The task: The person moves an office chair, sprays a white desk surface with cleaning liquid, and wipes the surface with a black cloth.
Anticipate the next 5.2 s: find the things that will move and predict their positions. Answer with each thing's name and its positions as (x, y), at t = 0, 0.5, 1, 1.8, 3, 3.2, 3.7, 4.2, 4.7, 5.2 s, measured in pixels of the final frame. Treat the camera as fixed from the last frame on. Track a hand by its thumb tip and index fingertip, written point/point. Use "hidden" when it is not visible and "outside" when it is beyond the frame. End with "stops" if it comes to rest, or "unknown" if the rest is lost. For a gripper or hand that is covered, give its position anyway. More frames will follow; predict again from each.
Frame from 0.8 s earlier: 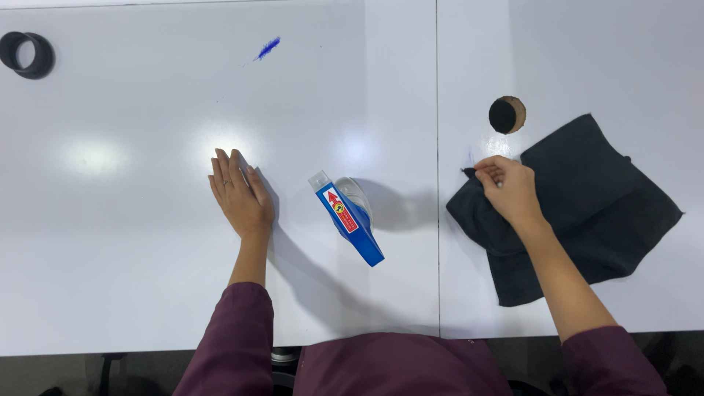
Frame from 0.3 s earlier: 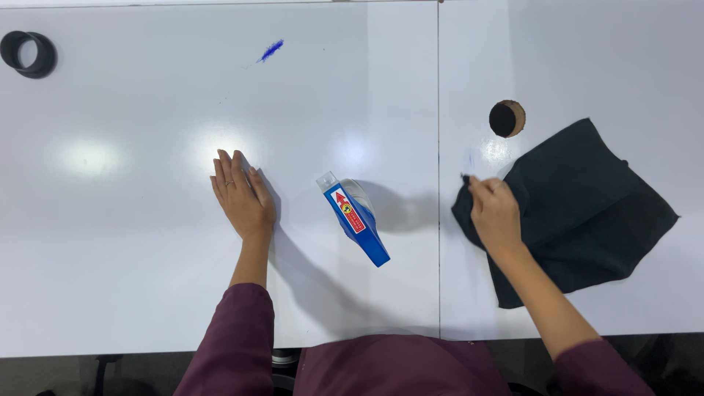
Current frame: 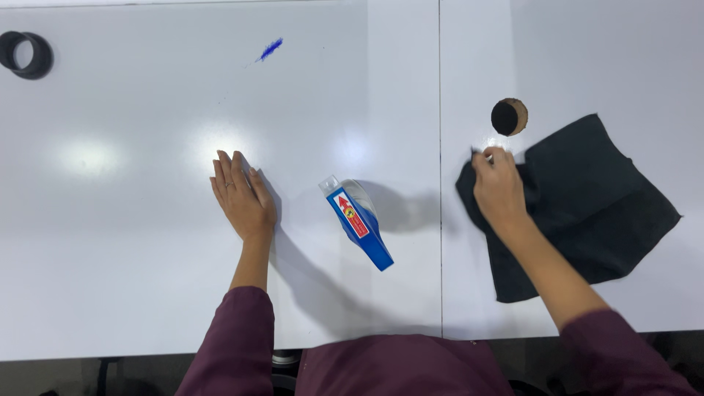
blue-topped spray bottle: (359, 220) (359, 220) (359, 220) (359, 220) (359, 220) (341, 224) (403, 218) (423, 229) (411, 226) (373, 200)
black cloth: (572, 209) (574, 208) (570, 206) (572, 206) (572, 223) (561, 226) (563, 235) (566, 230) (564, 226) (582, 228)
left hand: (251, 171)/(236, 153) (250, 171)/(236, 153) (250, 171)/(235, 152) (249, 172)/(235, 155) (367, 265)/(287, 180) (390, 222)/(318, 187) (421, 234)/(405, 208) (436, 242)/(421, 221) (434, 230)/(415, 217) (395, 201)/(379, 182)
right hand: (477, 165)/(477, 163) (480, 156)/(475, 150) (476, 157)/(475, 157) (479, 173)/(476, 170) (482, 205)/(480, 197) (479, 205)/(478, 197) (472, 210)/(473, 204) (471, 209)/(470, 202) (479, 204)/(478, 197) (493, 199)/(488, 194)

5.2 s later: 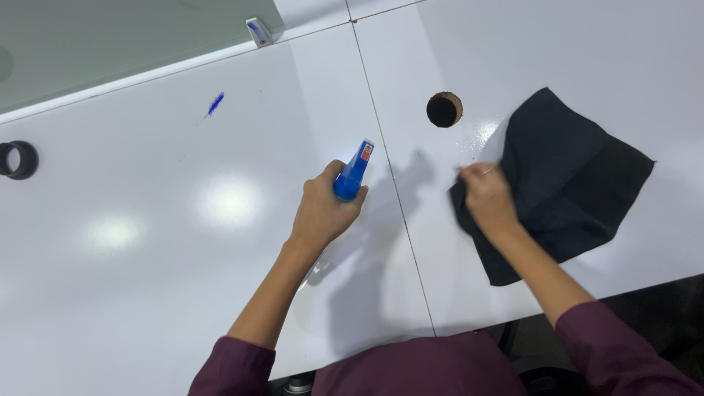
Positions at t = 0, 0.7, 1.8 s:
blue-topped spray bottle: (344, 192) (343, 184) (287, 183)
left hand: (364, 191)/(348, 176) (364, 178)/(347, 168) (314, 157)/(293, 159)
right hand: (468, 176)/(463, 172) (465, 172)/(460, 168) (452, 147)/(442, 141)

